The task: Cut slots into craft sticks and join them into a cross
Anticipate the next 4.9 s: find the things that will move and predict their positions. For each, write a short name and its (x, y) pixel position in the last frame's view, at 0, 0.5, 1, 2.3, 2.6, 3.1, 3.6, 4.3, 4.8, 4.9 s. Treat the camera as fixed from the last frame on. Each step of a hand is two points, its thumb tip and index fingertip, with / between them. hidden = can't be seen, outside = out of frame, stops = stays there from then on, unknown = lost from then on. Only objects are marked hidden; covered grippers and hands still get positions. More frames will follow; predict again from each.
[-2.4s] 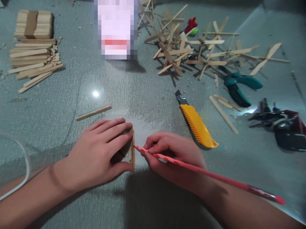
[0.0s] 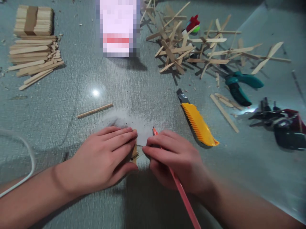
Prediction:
red pencil: (178, 183) (175, 180) (174, 181) (209, 171) stops
left hand: (139, 163)/(138, 145) (135, 157)/(133, 151) (137, 165)/(133, 151) (135, 165)/(135, 152) (135, 164)/(134, 153) (134, 163)/(135, 151) (135, 164)/(134, 151) (136, 164)/(136, 151) (135, 165)/(134, 152) (135, 165)/(132, 154)
right hand: (150, 153)/(144, 159) (139, 155)/(147, 158) (139, 160)/(146, 160) (153, 153)/(154, 160) (150, 151)/(158, 160) (149, 150)/(159, 160) (148, 150)/(162, 162) (147, 149)/(161, 160) (150, 150)/(157, 160) (150, 152)/(157, 162)

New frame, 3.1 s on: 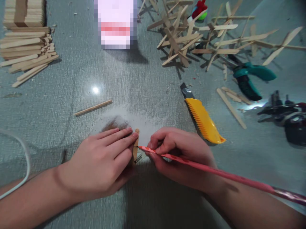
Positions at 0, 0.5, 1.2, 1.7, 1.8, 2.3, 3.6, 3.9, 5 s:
left hand: (135, 163)/(136, 150) (136, 163)/(135, 150) (137, 163)/(137, 149) (136, 164)/(135, 150) (136, 164)/(133, 153) (139, 170)/(131, 155) (137, 169)/(130, 157) stops
right hand: (150, 149)/(162, 160) (149, 148)/(164, 161) (149, 148)/(164, 159) (151, 149)/(160, 159) (152, 151)/(159, 161) (152, 155)/(160, 165) (153, 154)/(158, 164) (153, 154)/(159, 163) (150, 152)/(162, 165)

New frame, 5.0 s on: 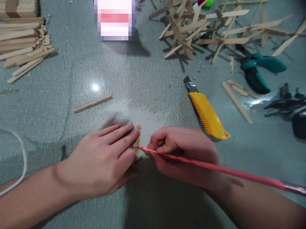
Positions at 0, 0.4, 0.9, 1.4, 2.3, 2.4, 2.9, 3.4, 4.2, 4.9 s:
red pencil: (219, 169) (219, 168) (219, 167) (220, 167) (220, 165) (221, 165) (219, 177) (188, 181) (181, 182) (181, 181)
clear plastic set square: (136, 157) (136, 157) (136, 158) (136, 158) (136, 156) (136, 156) (138, 154) (138, 152) (135, 150) (131, 140)
left hand: (140, 166)/(131, 154) (141, 166)/(132, 153) (141, 166)/(130, 154) (141, 166)/(131, 154) (141, 166)/(131, 152) (141, 165)/(131, 151) (139, 160)/(139, 143) (136, 154)/(141, 141) (134, 151)/(141, 147) (137, 152)/(138, 148)
right hand: (152, 149)/(165, 161) (152, 147)/(165, 161) (152, 148)/(165, 160) (152, 147)/(164, 159) (155, 146)/(167, 158) (155, 145)/(167, 158) (169, 141)/(163, 151) (153, 144)/(142, 148) (150, 141)/(138, 136) (150, 141)/(138, 137)

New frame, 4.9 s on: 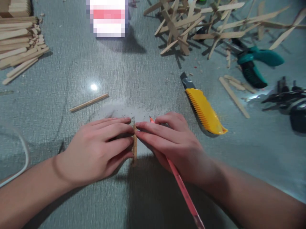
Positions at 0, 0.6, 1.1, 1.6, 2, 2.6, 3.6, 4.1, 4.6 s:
red pencil: (177, 177) (178, 177) (179, 177) (180, 177) (217, 165) (205, 176) (216, 170) stops
right hand: (147, 138)/(135, 135) (148, 139)/(136, 135) (148, 138)/(135, 135) (150, 140)/(137, 138) (155, 142)/(155, 148) (150, 146)/(149, 153) (152, 149)/(156, 157) (150, 152)/(157, 161) (149, 151)/(157, 161)

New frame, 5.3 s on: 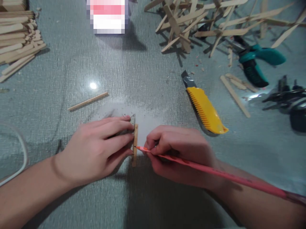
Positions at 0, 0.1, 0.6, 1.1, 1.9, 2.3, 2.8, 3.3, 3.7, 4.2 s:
red pencil: (218, 173) (218, 173) (218, 173) (217, 170) (220, 159) (218, 164) (219, 164) (218, 164) (218, 164) (220, 166)
right hand: (151, 151)/(158, 162) (150, 151)/(159, 163) (151, 152)/(161, 163) (151, 148)/(160, 159) (149, 145)/(156, 155) (149, 145)/(155, 156) (151, 145)/(158, 156) (151, 145)/(158, 156) (151, 145)/(160, 157) (151, 149)/(162, 160)

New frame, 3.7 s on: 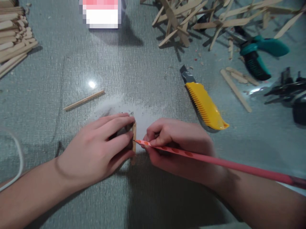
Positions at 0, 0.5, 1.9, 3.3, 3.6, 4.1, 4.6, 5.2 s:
red pencil: (218, 162) (219, 164) (209, 180) (185, 178) (185, 178) (184, 178) (178, 179) (182, 179)
clear plastic set square: (127, 132) (126, 133) (125, 132) (124, 140) (124, 141) (126, 144) (129, 151) (131, 149)
left hand: (133, 148)/(132, 142) (133, 148)/(132, 144) (131, 147)/(131, 140) (127, 143)/(129, 129) (127, 143)/(127, 125) (133, 142)/(126, 124) (142, 164)/(122, 142) (140, 158)/(120, 148)
right hand: (149, 143)/(158, 156) (149, 147)/(160, 159) (151, 141)/(141, 148) (147, 139)/(136, 141) (147, 138)/(136, 142) (147, 140)/(136, 143) (140, 147)/(139, 145) (144, 139)/(140, 143)

